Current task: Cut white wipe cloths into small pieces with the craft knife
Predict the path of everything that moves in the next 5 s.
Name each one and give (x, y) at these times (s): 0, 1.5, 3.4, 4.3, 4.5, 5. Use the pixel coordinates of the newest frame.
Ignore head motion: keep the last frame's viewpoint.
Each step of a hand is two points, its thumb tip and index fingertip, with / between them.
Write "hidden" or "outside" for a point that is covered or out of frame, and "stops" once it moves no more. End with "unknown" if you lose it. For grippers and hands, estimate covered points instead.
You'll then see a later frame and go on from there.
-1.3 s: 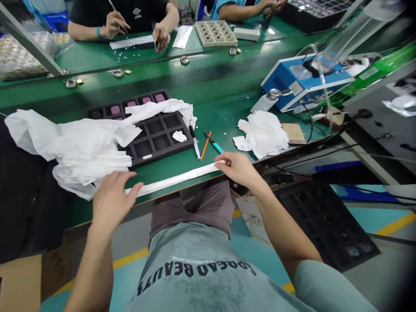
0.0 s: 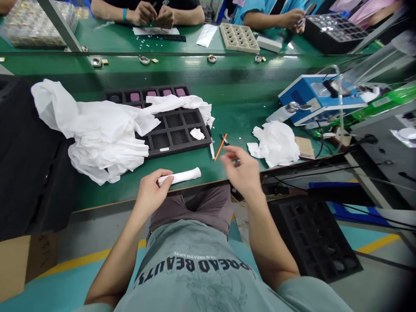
teal craft knife: (227, 144) (199, 180) (237, 178) (227, 221) (226, 220) (226, 226)
white wipe cloth strip: (179, 177) (173, 173) hidden (209, 220) (210, 220) (211, 225)
left hand: (172, 177)/(172, 175) (167, 172)/(161, 164) unknown
right hand: (220, 160)/(220, 152) (204, 189)/(202, 190) (246, 187)/(244, 182) (228, 222)/(222, 215) (227, 223)/(222, 215) (226, 227)/(220, 220)

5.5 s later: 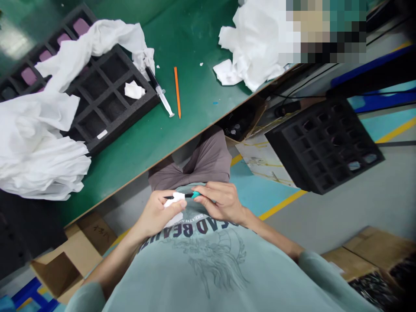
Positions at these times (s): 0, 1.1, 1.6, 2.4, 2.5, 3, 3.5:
teal craft knife: (195, 195) (190, 193) (220, 128) (170, 100) stops
white wipe cloth strip: (174, 208) (174, 200) (165, 198) (112, 184) (103, 190) (75, 197) (82, 170)
white wipe cloth piece: hidden hidden hidden (116, 143) (112, 157) (105, 163) (122, 168)
left hand: (189, 206)/(176, 214) (188, 203)/(178, 215) (179, 189)/(171, 188) (79, 156)/(108, 144) (77, 163)/(107, 157) (71, 177)/(91, 177) (105, 151)/(116, 157)
right hand: (198, 199)/(192, 193) (196, 195)/(192, 190) (215, 133)/(212, 124) (112, 134)/(128, 140) (100, 139)/(122, 143) (123, 124)/(136, 127) (117, 149)/(132, 150)

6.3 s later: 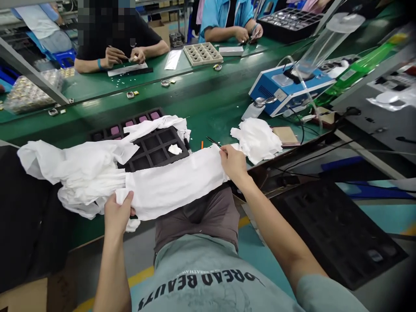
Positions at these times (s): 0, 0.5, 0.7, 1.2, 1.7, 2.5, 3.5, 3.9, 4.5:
white wipe cloth strip: (125, 206) (134, 204) (137, 203) (148, 204) (172, 187) (173, 182) (116, 181) (149, 179) (180, 180)
white wipe cloth piece: (177, 183) (166, 192) (173, 186) (188, 179) (188, 179) (188, 179) (188, 179) (188, 179) hidden
right hand: (222, 152)/(219, 150) (197, 177)/(195, 168) (203, 180)/(200, 169) (191, 189)/(188, 181) (178, 189)/(177, 191) (179, 183)/(180, 185) (209, 181)/(198, 174) (225, 151)/(227, 156) (229, 146)/(229, 136)

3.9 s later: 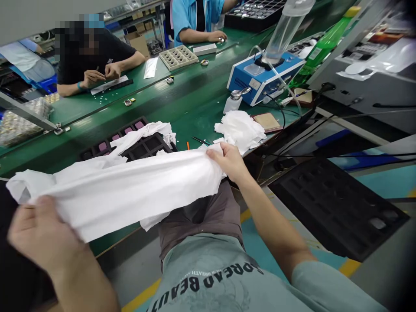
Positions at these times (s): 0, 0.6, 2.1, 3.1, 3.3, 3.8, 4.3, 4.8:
white wipe cloth strip: (136, 191) (169, 186) (158, 196) (175, 198) (174, 198) (170, 193) (171, 193) (168, 198)
right hand: (205, 152)/(209, 155) (212, 145)/(210, 135) (220, 147)/(221, 146) (216, 171)/(210, 166) (211, 170)/(213, 169) (205, 159)/(210, 158) (208, 172)/(211, 168) (218, 171)/(217, 174)

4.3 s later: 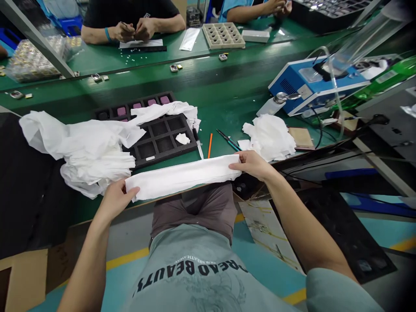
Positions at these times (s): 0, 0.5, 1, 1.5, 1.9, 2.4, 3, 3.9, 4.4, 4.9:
teal craft knife: (230, 142) (230, 142) (230, 142) (230, 142) (230, 142) (232, 137) (226, 198) (216, 181) (222, 187) (226, 195)
white wipe cloth strip: (183, 177) (181, 181) (179, 181) (175, 182) (165, 183) (164, 183) (168, 180) (169, 180) (180, 181) (185, 197)
left hand: (141, 187)/(136, 183) (123, 193)/(125, 191) (132, 189)/(127, 186) (200, 178)/(205, 175) (186, 168)/(183, 162) (178, 172)/(175, 163) (187, 165)/(185, 157) (181, 172)/(179, 163) (206, 175)/(198, 182) (203, 187)/(197, 198)
right hand: (227, 167)/(230, 164) (241, 169)/(236, 172) (228, 164)/(228, 157) (220, 160)/(217, 144) (213, 157)/(209, 146) (239, 144)/(235, 139) (229, 203)/(222, 197) (216, 188)/(212, 180) (219, 193)/(213, 184) (215, 202)/(209, 191)

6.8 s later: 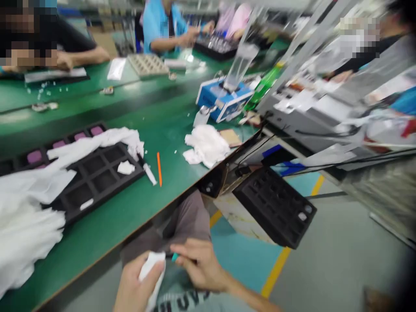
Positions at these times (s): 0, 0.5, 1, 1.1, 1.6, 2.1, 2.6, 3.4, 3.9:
teal craft knife: (175, 257) (181, 264) (194, 247) (190, 248) (170, 228) (189, 164) (205, 200) (183, 164) (166, 205)
white wipe cloth strip: (153, 271) (157, 278) (158, 281) (158, 279) (160, 242) (150, 226) (159, 197) (160, 169) (144, 223)
small folded white cloth piece: hidden hidden hidden hidden hidden (171, 188) (181, 172) (174, 181) (174, 181)
left hand: (164, 257)/(160, 272) (171, 273)/(157, 290) (173, 277)/(157, 296) (173, 276)/(157, 295) (173, 246)/(160, 217) (152, 223)/(155, 218) (168, 191)/(165, 192) (160, 180)/(146, 157) (153, 209)/(154, 207)
right hand: (178, 261)/(168, 251) (183, 265)/(173, 256) (191, 251)/(182, 246) (195, 244)/(188, 236) (162, 240)/(168, 242) (177, 168)/(183, 170) (206, 202)/(203, 198) (185, 168)/(181, 160) (170, 208)/(164, 200)

